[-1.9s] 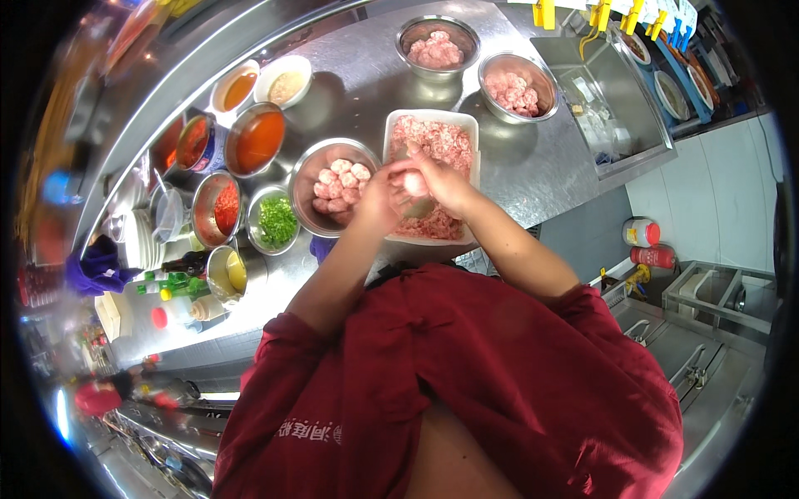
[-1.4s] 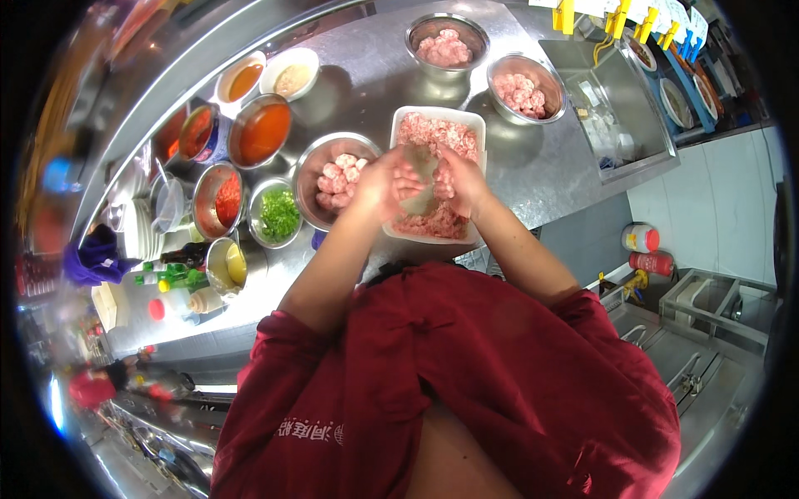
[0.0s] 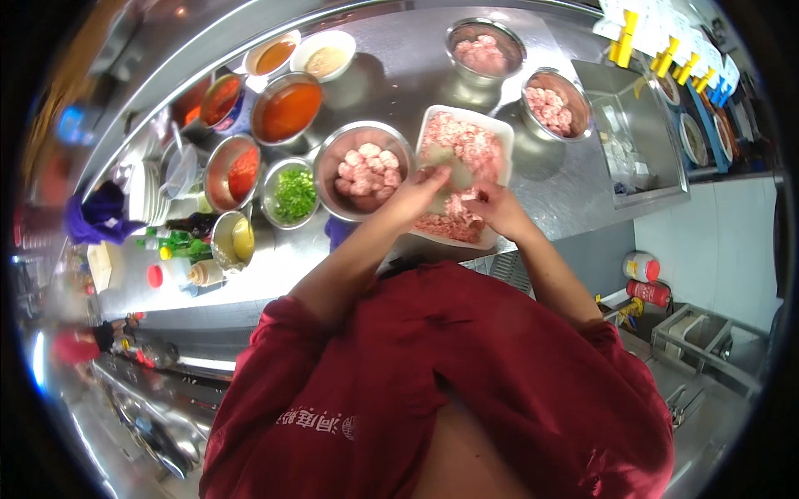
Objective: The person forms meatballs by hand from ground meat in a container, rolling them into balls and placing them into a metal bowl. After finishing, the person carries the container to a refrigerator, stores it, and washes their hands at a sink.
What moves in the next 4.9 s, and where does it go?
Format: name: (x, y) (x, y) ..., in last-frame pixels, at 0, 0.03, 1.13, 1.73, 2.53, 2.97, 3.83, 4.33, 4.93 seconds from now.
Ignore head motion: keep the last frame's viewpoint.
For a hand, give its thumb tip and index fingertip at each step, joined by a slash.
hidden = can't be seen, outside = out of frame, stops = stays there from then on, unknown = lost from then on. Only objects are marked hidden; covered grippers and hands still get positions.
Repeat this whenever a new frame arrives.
pink ground-meat ball: (463, 197) (465, 197) (430, 182) (434, 197) (444, 194) (446, 196) (471, 187) (440, 196) (432, 197)
left hand: (441, 171)/(442, 171) (454, 174)/(452, 174) (432, 147)/(444, 155) (431, 164)/(433, 177) (429, 159)/(449, 167) (440, 158)/(454, 170) (464, 157)/(472, 160) (447, 168)/(447, 184) (436, 164)/(448, 177)
right hand: (467, 205)/(468, 195) (469, 204)/(469, 194) (469, 173)/(465, 156) (470, 144)/(444, 170) (441, 201)/(443, 180) (445, 204)/(444, 192) (483, 169)/(467, 174) (483, 143)/(461, 163) (466, 146)/(445, 172)

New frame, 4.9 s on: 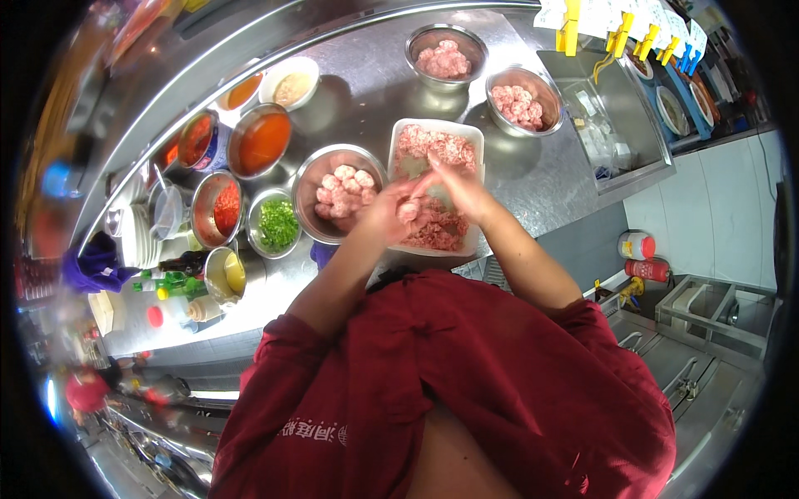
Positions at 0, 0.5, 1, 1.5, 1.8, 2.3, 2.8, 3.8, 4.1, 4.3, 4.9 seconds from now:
pink ground-meat ball: (408, 211) (446, 186) (437, 200) (397, 204) (453, 187) (439, 188) (403, 203) (449, 193) (414, 207) (436, 196) (407, 199)
left hand: (409, 178)/(421, 189) (389, 167)/(401, 175) (411, 155)/(425, 169) (393, 169)/(398, 184) (420, 161)/(439, 163) (421, 171)/(425, 188) (402, 169)/(414, 181) (419, 164)/(435, 163) (406, 182)/(416, 192) (426, 167)/(436, 176) (411, 167)/(412, 183)
right hand: (431, 158)/(417, 186) (446, 156)/(429, 184) (449, 164)/(434, 180) (447, 144)/(426, 168) (461, 151)/(438, 168) (453, 159)/(437, 174) (444, 147)/(423, 172) (453, 155)/(429, 175) (445, 147)/(421, 160) (454, 157)/(437, 171) (453, 149)/(438, 166)

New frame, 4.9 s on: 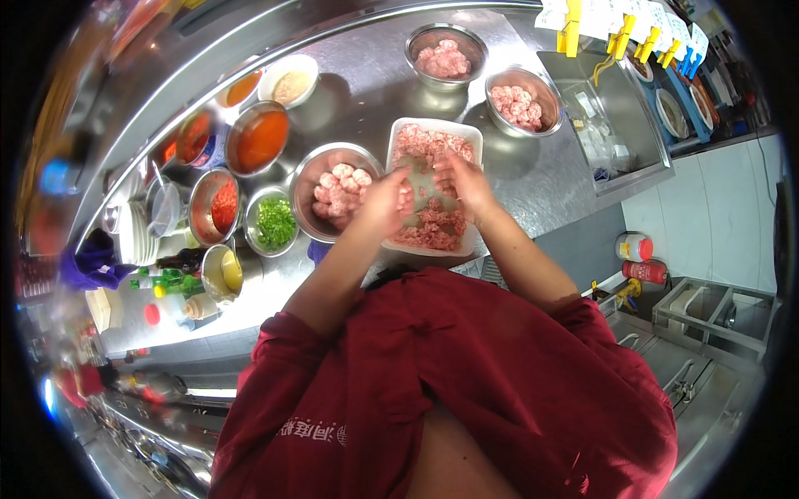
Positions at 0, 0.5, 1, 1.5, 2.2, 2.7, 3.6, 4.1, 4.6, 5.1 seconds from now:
pink ground-meat ball: (404, 198) (405, 199) (445, 190) (437, 189) (445, 192) (408, 199) (366, 168) hidden hidden hidden
pink ground-meat ball: hidden hidden hidden hidden hidden hidden hidden (432, 214) (419, 212) (405, 194)
left hand: (409, 166)/(410, 183) (399, 171)/(406, 182) (399, 159)/(408, 168) (423, 161)/(435, 170) (422, 158)/(430, 170) (412, 167)/(420, 178) (276, 249)/(284, 245) (339, 197)/(350, 195) (363, 193)/(375, 188) (400, 168)/(418, 170)
right hand: (450, 149)/(435, 166) (435, 151)/(415, 172) (442, 155)/(429, 176) (453, 152)/(431, 170) (446, 162)/(431, 173) (447, 146)/(432, 165) (352, 153)/(362, 151) (431, 221)/(435, 203) (414, 208)/(415, 200) (405, 202)/(401, 188)

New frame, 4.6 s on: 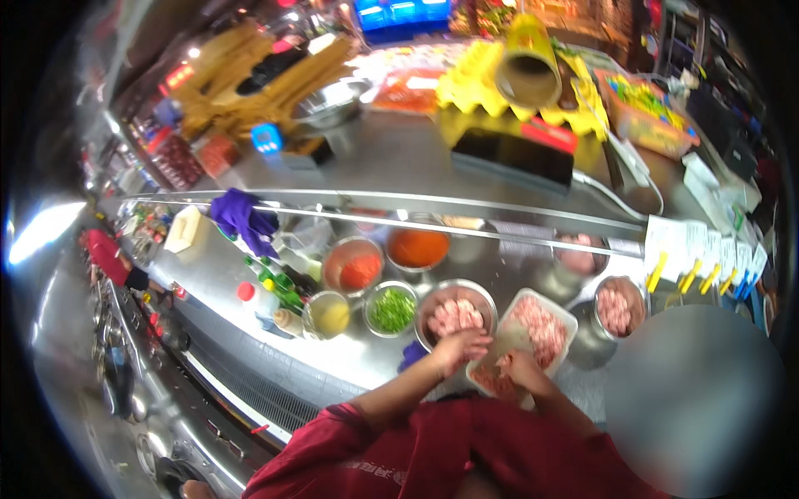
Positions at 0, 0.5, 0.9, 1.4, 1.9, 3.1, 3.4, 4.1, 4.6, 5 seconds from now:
pink ground-meat ball: (503, 366) (504, 347) (490, 350) (497, 360) (529, 359) (483, 344) (531, 350) (525, 356) (504, 355) (490, 342)
left hand: (476, 331)/(485, 332) (509, 326)/(521, 333) (499, 321)/(501, 335) (499, 332)/(510, 343) (503, 318)/(509, 333) (495, 313)/(500, 326) (522, 328)/(530, 321) (499, 324)/(504, 334) (512, 330)/(515, 342) (495, 322)/(499, 331)
right hand: (501, 361)/(505, 356) (502, 353)/(504, 341) (518, 357)/(515, 353) (531, 327)/(501, 336) (538, 330)/(524, 348) (512, 343)/(509, 334) (549, 327)/(533, 337) (538, 330)/(517, 341) (543, 326)/(523, 333) (530, 318)/(510, 328)

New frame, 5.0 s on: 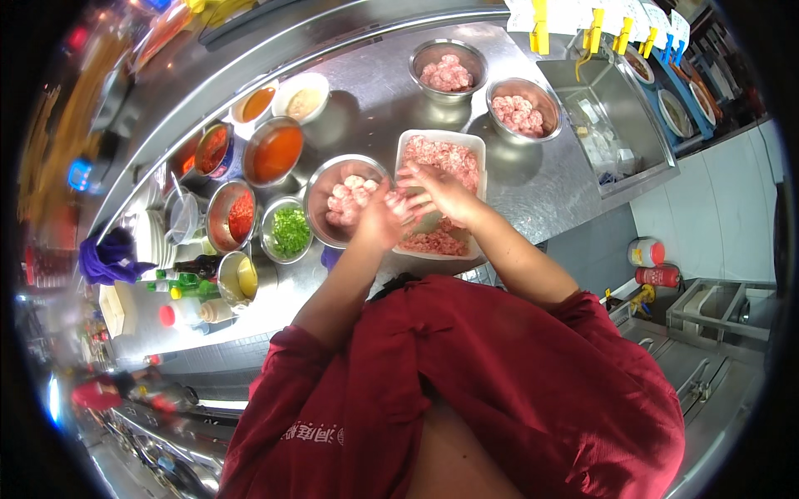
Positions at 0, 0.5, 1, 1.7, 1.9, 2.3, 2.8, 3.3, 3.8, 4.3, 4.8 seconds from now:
pink ground-meat ball: (397, 203) (441, 192) (445, 197) (445, 200) (425, 200) (445, 199) (432, 202) (382, 213) (335, 232) (352, 178) hidden
left hand: (390, 180)/(400, 187) (397, 179)/(416, 177) (412, 171)/(425, 184) (390, 173)/(399, 184) (386, 179)/(400, 187) (399, 165)/(423, 166) (416, 165)/(435, 180) (371, 184)/(394, 191) (321, 215)/(329, 221) (280, 244)/(288, 243) (324, 223)/(331, 222)
right hand: (422, 156)/(409, 178) (441, 156)/(411, 180) (447, 162)/(434, 182) (443, 159)/(435, 186) (428, 160)/(416, 191) (451, 158)/(430, 182) (448, 163)/(432, 183) (423, 155)/(412, 176) (347, 171)/(335, 192) (335, 172)/(350, 180) (450, 194)/(449, 187)

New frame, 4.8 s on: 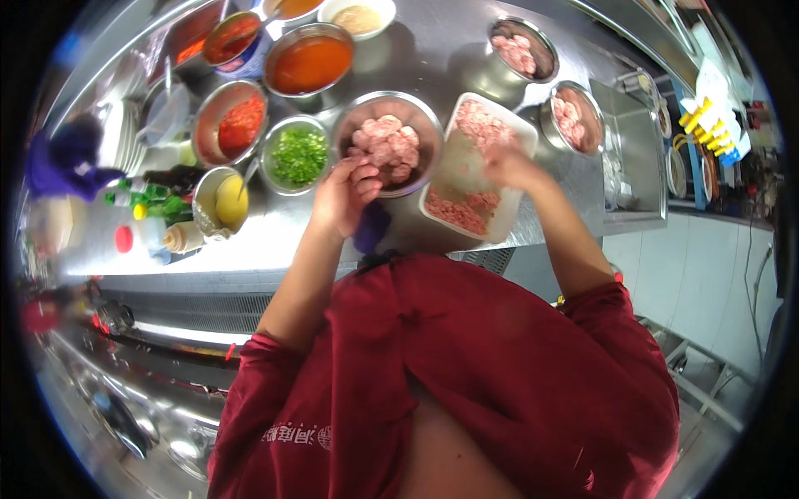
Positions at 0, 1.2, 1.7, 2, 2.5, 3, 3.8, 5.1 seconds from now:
pink ground-meat ball: hidden (443, 191) (477, 170) (495, 166) (482, 173) (495, 177) (496, 184) (459, 199)
left hand: (354, 160)/(363, 162) (410, 154)/(421, 155) (463, 159)/(466, 163) (469, 174)/(463, 176) (479, 187)/(473, 185) (455, 201)/(455, 196) (480, 144)/(484, 151) (459, 167)/(472, 177)
right hand: (486, 171)/(484, 163) (445, 197)/(441, 188) (479, 177)/(487, 154) (487, 170)/(498, 153) (480, 179)/(481, 166) (491, 182)/(493, 168) (514, 153)/(487, 162) (458, 202)/(463, 194)

